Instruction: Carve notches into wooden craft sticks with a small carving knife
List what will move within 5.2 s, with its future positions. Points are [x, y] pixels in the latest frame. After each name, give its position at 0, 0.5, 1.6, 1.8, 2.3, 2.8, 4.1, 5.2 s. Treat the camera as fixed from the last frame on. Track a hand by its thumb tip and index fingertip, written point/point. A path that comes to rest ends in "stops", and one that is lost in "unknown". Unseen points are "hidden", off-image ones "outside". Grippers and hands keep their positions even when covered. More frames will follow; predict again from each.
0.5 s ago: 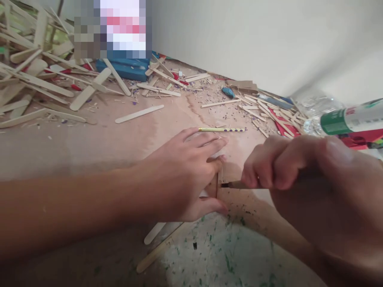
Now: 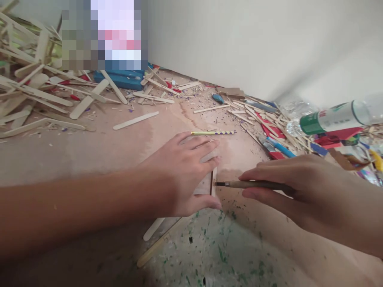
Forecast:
small wooden-handled carving knife: [254, 185] [254, 187] [248, 165] [250, 166] [258, 142] [256, 144] [268, 171] [264, 176]
notched wooden craft stick: [214, 182] [214, 182] [213, 151] [213, 148] [216, 177] [217, 178] [216, 184] [212, 187]
left hand: [223, 203]/[218, 161] [226, 204]/[218, 161] [205, 155]/[191, 174] [204, 152]/[187, 174] [205, 162]/[205, 170] [204, 166]/[205, 179] [226, 196]/[217, 171] [220, 204]/[210, 171]
right hand: [240, 191]/[242, 201] [241, 188]/[228, 188] [241, 162]/[232, 160] [243, 163]/[238, 159] [255, 147]/[251, 136] [256, 147]/[253, 139] [248, 173]/[250, 177] [235, 179]/[239, 170]

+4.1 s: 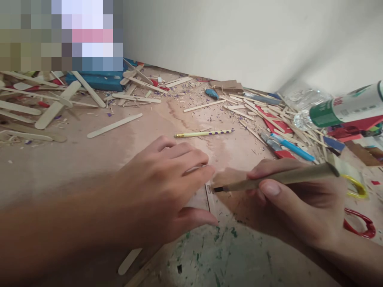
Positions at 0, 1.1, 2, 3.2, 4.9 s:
small wooden-handled carving knife: [272, 179] [268, 187] hidden hidden hidden
right hand: [248, 181]/[250, 188] [231, 190]/[236, 177] unknown

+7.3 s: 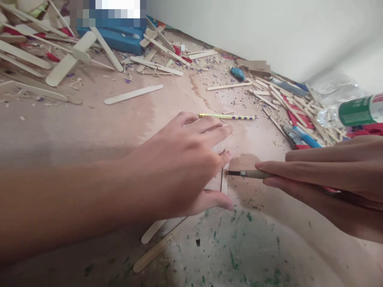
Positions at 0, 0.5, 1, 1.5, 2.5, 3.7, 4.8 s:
small wooden-handled carving knife: [276, 177] [273, 181] [270, 181] [271, 183] [291, 195] [275, 214] [279, 215]
notched wooden craft stick: [224, 179] [224, 179] [223, 179] [224, 178] [224, 183] [234, 194] [236, 193]
left hand: [233, 199]/[223, 160] [233, 199]/[223, 160] [233, 200]/[224, 159] [232, 201]/[222, 161] [221, 156]/[223, 165] [217, 185]/[212, 200] [220, 181]/[203, 202]
right hand: [274, 175]/[245, 173] [275, 180]/[250, 176] [267, 191]/[252, 178] [268, 184]/[252, 184] [283, 193]/[260, 185] [273, 215]/[250, 203] [277, 216]/[252, 201]

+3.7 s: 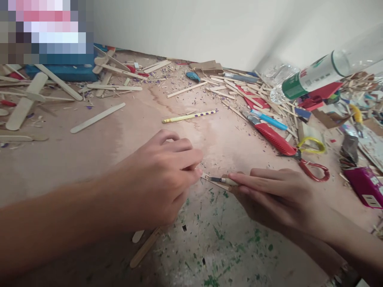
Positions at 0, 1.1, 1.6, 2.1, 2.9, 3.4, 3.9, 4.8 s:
small wooden-handled carving knife: [242, 185] [244, 184] [244, 183] [242, 182] [238, 179] [236, 180] [246, 176] [251, 175]
notched wooden craft stick: [207, 178] [207, 177] [206, 177] [206, 176] [207, 178] [207, 179] [210, 178] [215, 187]
left hand: [190, 175]/[192, 189] [190, 171]/[184, 192] [189, 171]/[183, 193] [191, 173]/[182, 194] [193, 170]/[183, 192] [192, 168]/[184, 191] [192, 173]/[191, 190] [206, 189]/[218, 196]
right hand: [242, 186]/[223, 182] [244, 186]/[223, 180] [243, 186]/[224, 179] [238, 185]/[218, 175] [239, 183]/[223, 176] [236, 183]/[219, 177] [245, 176]/[224, 170] [255, 179]/[230, 174]

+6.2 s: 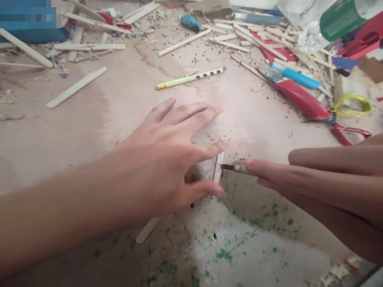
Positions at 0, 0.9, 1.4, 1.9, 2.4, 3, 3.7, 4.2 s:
right hand: [282, 177]/[242, 175] [290, 183]/[246, 171] unknown

